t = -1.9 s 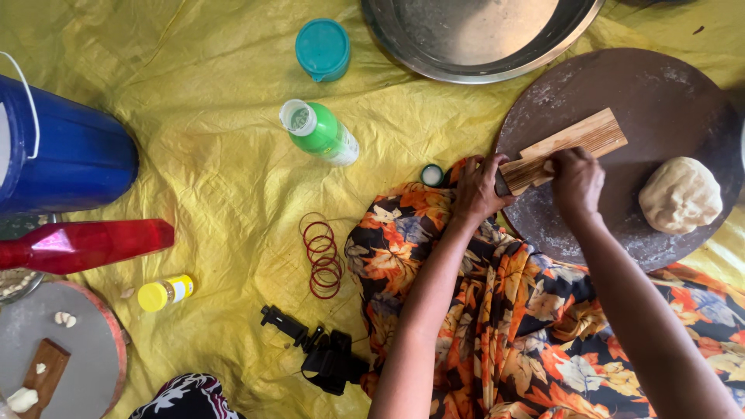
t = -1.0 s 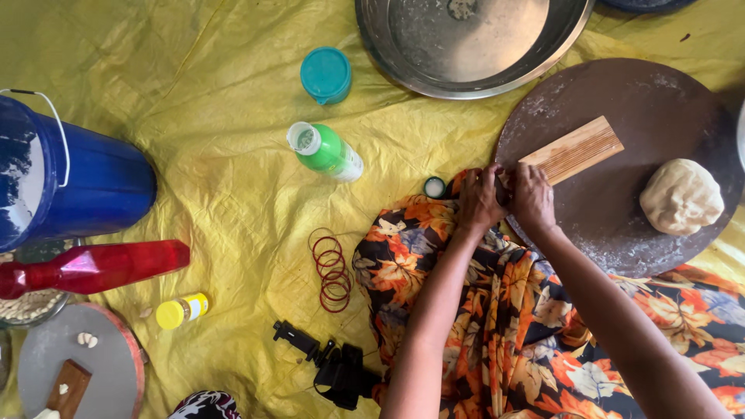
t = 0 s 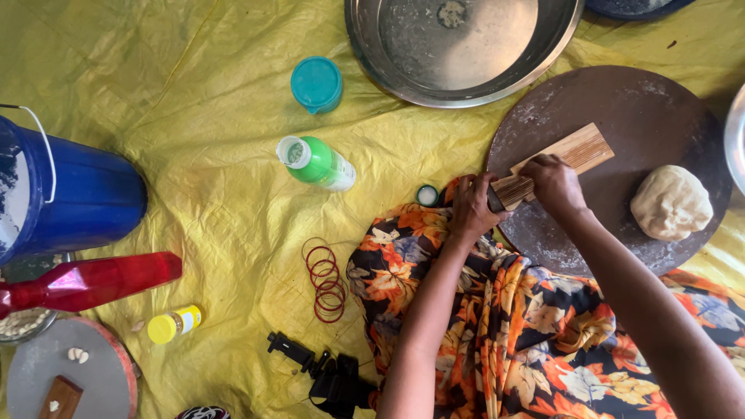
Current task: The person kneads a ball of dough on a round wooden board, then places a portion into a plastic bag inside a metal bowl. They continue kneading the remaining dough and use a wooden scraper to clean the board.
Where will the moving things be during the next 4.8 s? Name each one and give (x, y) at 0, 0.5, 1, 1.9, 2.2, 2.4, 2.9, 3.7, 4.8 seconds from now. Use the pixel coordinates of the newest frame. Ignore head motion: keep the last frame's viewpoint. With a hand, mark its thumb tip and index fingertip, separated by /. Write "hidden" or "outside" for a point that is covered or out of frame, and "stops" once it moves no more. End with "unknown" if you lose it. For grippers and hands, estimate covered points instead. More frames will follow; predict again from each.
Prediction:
small piece of dough: hidden (522, 173) (543, 166) (580, 153) (580, 159) (566, 168) (549, 160) (554, 180) hidden
left hand: (509, 213)/(493, 175) (510, 211)/(491, 173) (509, 208)/(492, 169) (530, 204)/(522, 171) (555, 218)/(527, 171) (531, 217)/(524, 158) (525, 208)/(533, 166) (514, 192)/(531, 159) (531, 211)/(525, 164)
right hand: (538, 179)/(521, 171) (525, 172)/(516, 162) (510, 192)/(501, 176) (583, 160)/(586, 146) (585, 161)/(587, 152) (569, 171)/(574, 162) (548, 156)/(551, 150) (564, 205)/(554, 185) (527, 179)/(537, 139)

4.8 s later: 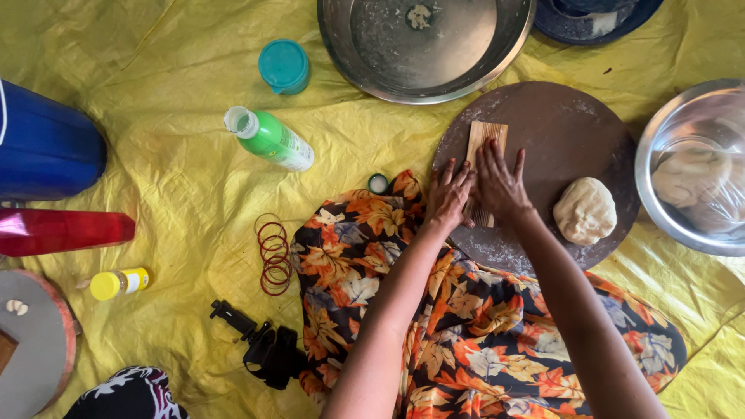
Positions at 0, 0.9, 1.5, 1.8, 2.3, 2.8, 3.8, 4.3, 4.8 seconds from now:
small piece of dough: hidden hidden hidden (481, 180) (481, 178) (474, 145) (471, 140) (487, 136) (481, 132)
left hand: (471, 216)/(470, 171) (472, 223)/(472, 158) (457, 205)/(469, 152) (461, 209)/(471, 151) (453, 209)/(467, 154) (467, 230)/(462, 157) (466, 219)/(471, 171) (460, 203)/(468, 176) (471, 214)/(474, 172)
right hand: (468, 185)/(480, 148) (472, 183)/(479, 147) (468, 196)/(476, 159) (469, 223)/(473, 190) (465, 223)/(475, 187) (464, 149)/(493, 109) (463, 135)/(490, 100) (476, 178)/(484, 149) (482, 167)/(488, 133)

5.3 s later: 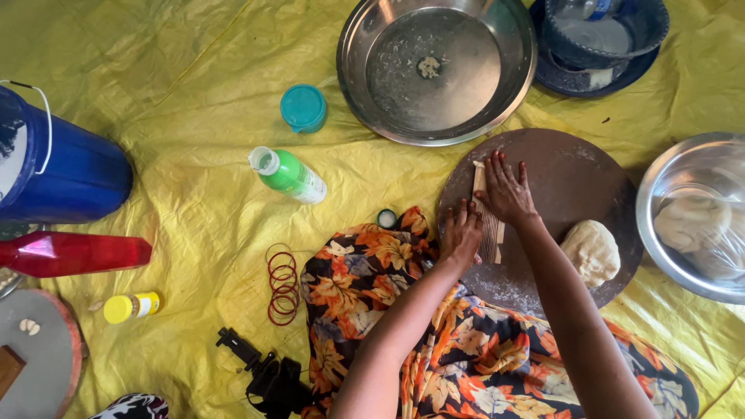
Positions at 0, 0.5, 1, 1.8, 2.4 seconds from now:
small piece of dough: (480, 164) (493, 174) (495, 168) (501, 192) (499, 204)
left hand: (471, 261)/(477, 213) (467, 237)/(477, 213) (473, 258)/(477, 208) (468, 244)/(473, 223) (473, 229)/(484, 202)
right hand: (474, 192)/(490, 158) (492, 202)/(489, 185) (500, 174)/(494, 169) (506, 201)/(503, 178) (499, 210)/(498, 203)

